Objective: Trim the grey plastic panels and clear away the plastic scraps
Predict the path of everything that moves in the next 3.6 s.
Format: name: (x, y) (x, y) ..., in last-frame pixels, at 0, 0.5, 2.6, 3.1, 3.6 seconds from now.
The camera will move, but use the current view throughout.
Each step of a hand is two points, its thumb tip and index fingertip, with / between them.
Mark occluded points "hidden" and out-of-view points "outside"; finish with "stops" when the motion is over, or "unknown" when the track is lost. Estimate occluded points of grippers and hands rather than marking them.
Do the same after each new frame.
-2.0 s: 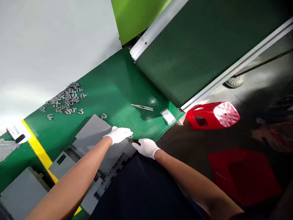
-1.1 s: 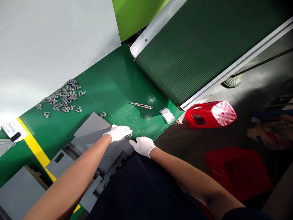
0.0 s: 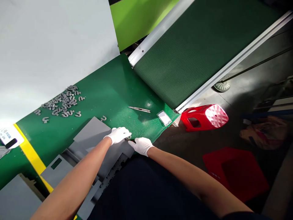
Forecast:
grey plastic panel: (89, 165) (87, 158) (90, 165) (89, 166) hidden
black and red side cutters: (131, 140) (129, 138) (106, 124) (106, 123) (119, 119)
left hand: (131, 133)/(128, 137) (131, 132)/(128, 137) (105, 116)/(104, 120) (105, 116)/(104, 119) unknown
right hand: (129, 141)/(136, 144) (127, 140)/(135, 143) (103, 123)/(111, 130) (101, 124)/(110, 129) (119, 117)/(124, 118)

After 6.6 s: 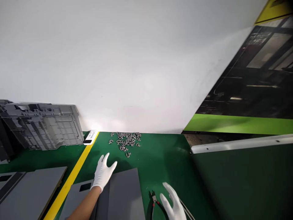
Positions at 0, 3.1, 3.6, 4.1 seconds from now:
left hand: (115, 161)/(108, 154) outside unknown

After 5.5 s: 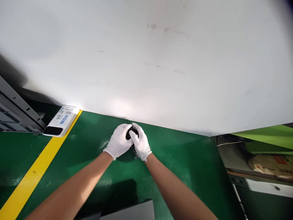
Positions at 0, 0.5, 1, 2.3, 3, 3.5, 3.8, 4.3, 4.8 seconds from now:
bunch of grey plastic scraps: (131, 134) (122, 144) (107, 157) (112, 165) (102, 172) (104, 174) (106, 177) (105, 198) outside
left hand: (134, 135)/(135, 128) (118, 129)/(120, 128) (101, 146)/(105, 140) (103, 155)/(109, 148) (94, 160)/(96, 154) (98, 161)/(100, 155) (100, 163)/(102, 158) (99, 180)/(102, 174) outside
right hand: (131, 132)/(133, 124) (127, 129)/(123, 128) (105, 111)/(100, 120) (137, 134)/(135, 142) (132, 151)/(135, 147) (136, 154)/(140, 152) (137, 161)/(136, 161) (150, 161)/(151, 161) (150, 175)/(144, 164)

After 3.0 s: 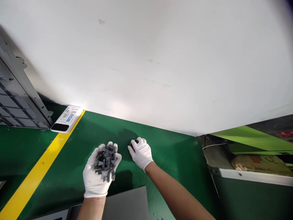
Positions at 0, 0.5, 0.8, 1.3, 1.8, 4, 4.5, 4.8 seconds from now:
bunch of grey plastic scraps: (106, 162) (107, 164) (109, 166) (110, 181) outside outside hidden hidden
left hand: (100, 152)/(102, 147) (102, 153)/(104, 149) (104, 155)/(106, 150) (105, 166)/(108, 160) (97, 205)/(101, 193) outside unknown
right hand: (129, 148)/(132, 145) (133, 150)/(136, 148) (134, 157)/(132, 156) (145, 156)/(145, 156) (144, 168)/(139, 160) outside unknown

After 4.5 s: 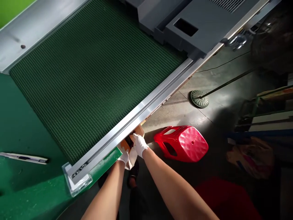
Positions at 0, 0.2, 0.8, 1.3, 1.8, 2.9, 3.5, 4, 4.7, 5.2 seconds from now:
silver utility knife: (25, 158) (25, 158) (25, 158) (25, 158) (25, 158) (23, 164) hidden hidden hidden hidden

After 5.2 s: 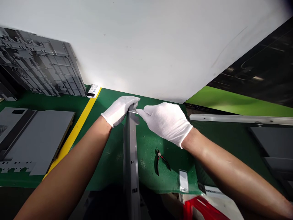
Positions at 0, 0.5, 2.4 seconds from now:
silver utility knife: (138, 112) (137, 122) hidden
left hand: (143, 99)/(134, 108) (141, 99)/(133, 108) (141, 121)/(136, 105)
right hand: (139, 111)/(150, 118) (137, 119)/(150, 124) unknown

